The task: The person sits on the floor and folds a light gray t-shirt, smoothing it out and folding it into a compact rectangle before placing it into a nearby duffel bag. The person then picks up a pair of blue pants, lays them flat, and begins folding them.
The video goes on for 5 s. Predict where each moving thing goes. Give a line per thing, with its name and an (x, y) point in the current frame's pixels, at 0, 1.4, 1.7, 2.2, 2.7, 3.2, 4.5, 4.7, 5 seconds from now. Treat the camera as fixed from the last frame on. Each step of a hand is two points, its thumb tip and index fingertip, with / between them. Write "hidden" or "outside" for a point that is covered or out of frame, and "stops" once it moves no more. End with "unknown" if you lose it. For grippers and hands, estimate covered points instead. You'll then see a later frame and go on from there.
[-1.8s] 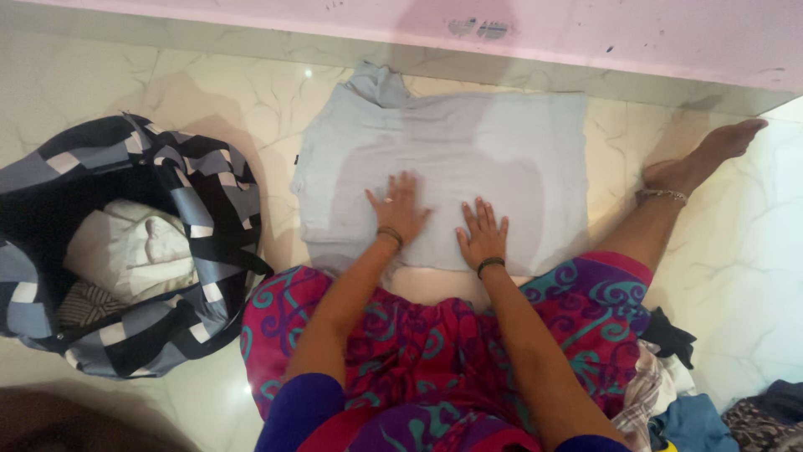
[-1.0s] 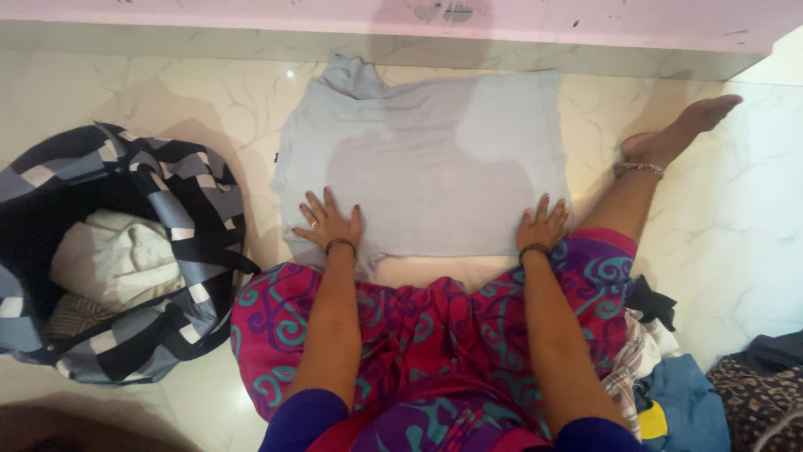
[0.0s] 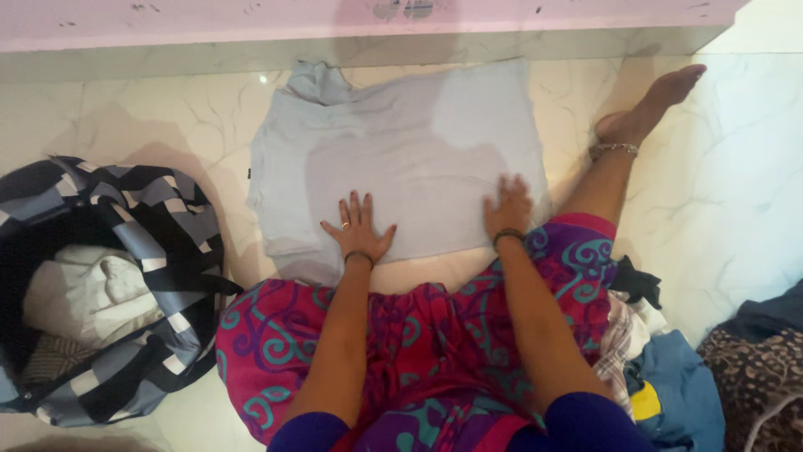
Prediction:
left hand: (394, 228)/(367, 194) (401, 239)/(369, 199) (389, 247)/(365, 208) (397, 242)/(362, 200) (396, 241)/(362, 199) (389, 234)/(359, 201) (326, 246)/(321, 238) (320, 243)/(318, 231) (332, 272)/(321, 254)
right hand: (485, 199)/(505, 174) (429, 198)/(445, 167) (350, 216)/(346, 188) (503, 161)/(520, 137) (446, 189)/(462, 163) (474, 239)/(481, 210) (486, 254)/(490, 215) (484, 249)/(493, 211) (489, 243)/(505, 210)

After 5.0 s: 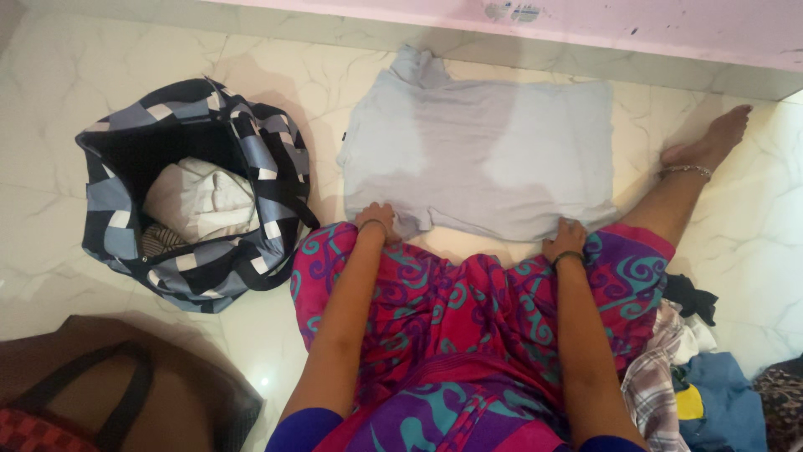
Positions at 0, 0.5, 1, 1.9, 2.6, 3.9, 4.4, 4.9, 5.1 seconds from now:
light gray t-shirt: (477, 156) (475, 158) (467, 163) (466, 138) (464, 145) (464, 166) stops
left hand: (394, 230)/(387, 213) (390, 222)/(387, 202) (378, 219)/(377, 216) (361, 154)/(340, 131) (347, 184)/(331, 181) (350, 186)/(333, 173) (345, 172)/(342, 165) (347, 158)/(344, 155) (349, 153)/(348, 151)
right hand: (542, 235)/(563, 208) (549, 232)/(568, 214) (558, 240)/(569, 228) (601, 180)/(621, 164) (575, 203)/(597, 193) (579, 209)/(604, 186) (572, 210)/(592, 193) (430, 215)/(421, 208) (407, 192)/(403, 189)

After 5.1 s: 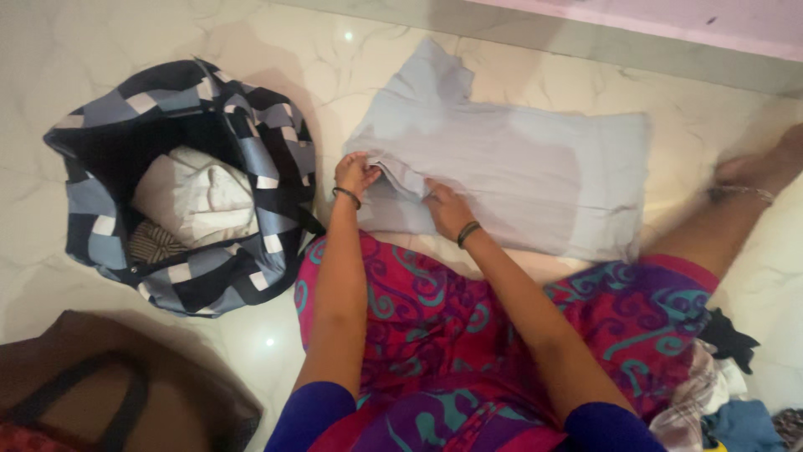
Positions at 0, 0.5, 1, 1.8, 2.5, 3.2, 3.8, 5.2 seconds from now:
left hand: (365, 154)/(364, 151) (369, 145)/(362, 135) (376, 169)/(380, 163) (392, 174)/(393, 163) (421, 231)/(374, 180) (406, 201)/(362, 180) (435, 204)/(418, 173) (430, 179)/(425, 176)
right hand: (429, 205)/(424, 201) (438, 200)/(437, 172) (442, 204)/(443, 185) (425, 217)/(426, 185) (579, 226)/(615, 212) (588, 226)/(617, 213) (590, 227)/(619, 215) (656, 220)/(661, 216)

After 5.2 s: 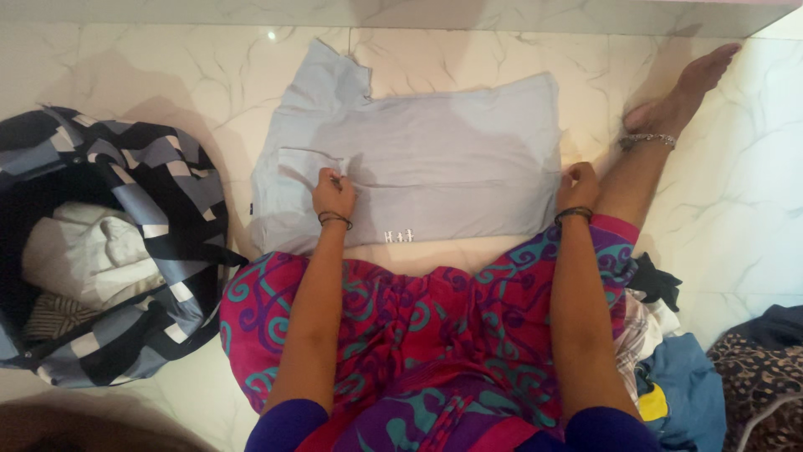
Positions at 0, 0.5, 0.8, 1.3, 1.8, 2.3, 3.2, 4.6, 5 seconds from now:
left hand: (343, 178)/(337, 177) (340, 175)/(338, 178) (340, 173)/(335, 176) (391, 193)/(389, 186) (390, 206)/(383, 175) (278, 168)/(260, 160) (305, 157)/(293, 145) (339, 187)/(283, 169) (325, 180)/(275, 175)
right hand: (567, 172)/(570, 168) (559, 174)/(564, 171) (554, 172)/(562, 170) (477, 188)/(489, 162) (521, 184)/(548, 168) (517, 187)/(544, 169) stops

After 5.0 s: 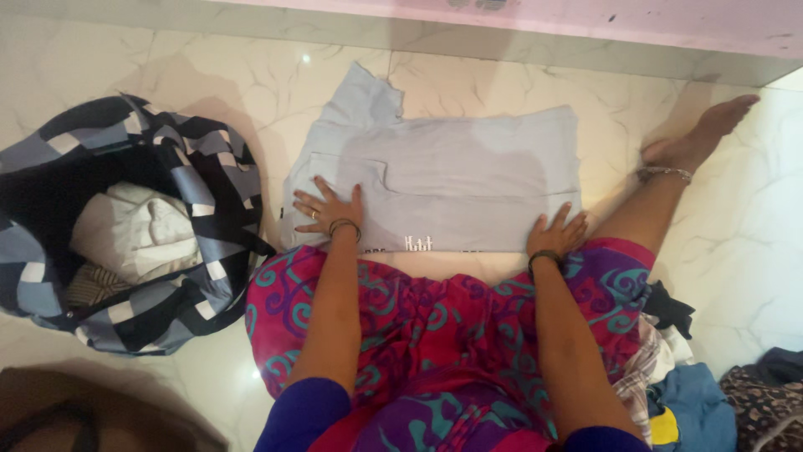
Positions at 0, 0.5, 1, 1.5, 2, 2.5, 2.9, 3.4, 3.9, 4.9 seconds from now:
light gray t-shirt: (433, 183) (433, 183) (439, 186) (438, 189) (443, 200) (440, 207) (434, 211) (434, 207) (431, 210) (436, 206)
left hand: (359, 186)/(313, 177) (355, 161)/(322, 143) (365, 117)/(335, 85) (368, 116)/(347, 93) (340, 176)/(336, 158) (316, 209)/(327, 209) (322, 223)/(332, 211) (328, 209)/(306, 199) (325, 205)/(313, 213) (336, 224)/(332, 204)
right hand: (542, 213)/(573, 199) (547, 184)/(563, 166) (560, 134)/(558, 106) (565, 138)/(561, 118) (575, 187)/(574, 174) (581, 201)/(574, 196) (581, 205)/(577, 198) (551, 218)/(547, 199) (532, 210)/(530, 195) (385, 235)/(387, 215)

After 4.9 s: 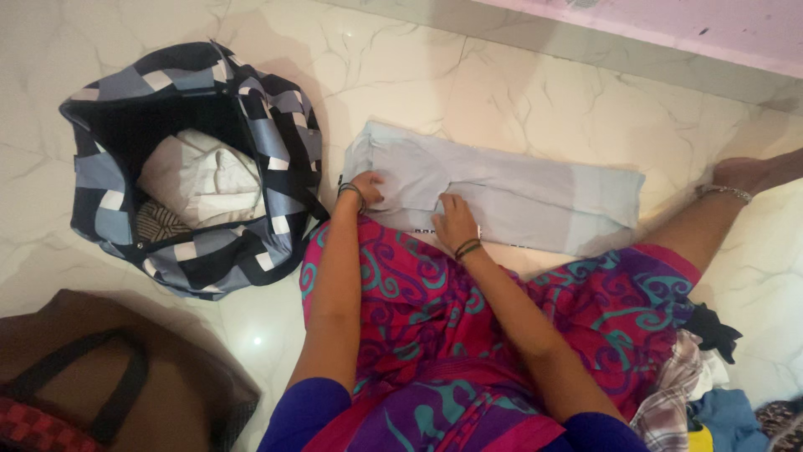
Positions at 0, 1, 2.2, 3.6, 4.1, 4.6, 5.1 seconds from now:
left hand: (387, 199)/(385, 179) (379, 217)/(375, 204) (445, 187)/(425, 140) (454, 178)/(457, 168) (442, 192)/(431, 150) (444, 200)/(439, 149) (446, 199)/(441, 149)
right hand: (436, 216)/(441, 197) (444, 219)/(441, 212) (585, 194)/(608, 174) (588, 200)/(588, 193) (585, 194)/(603, 176) (583, 191)/(611, 169) (605, 204)/(631, 188)

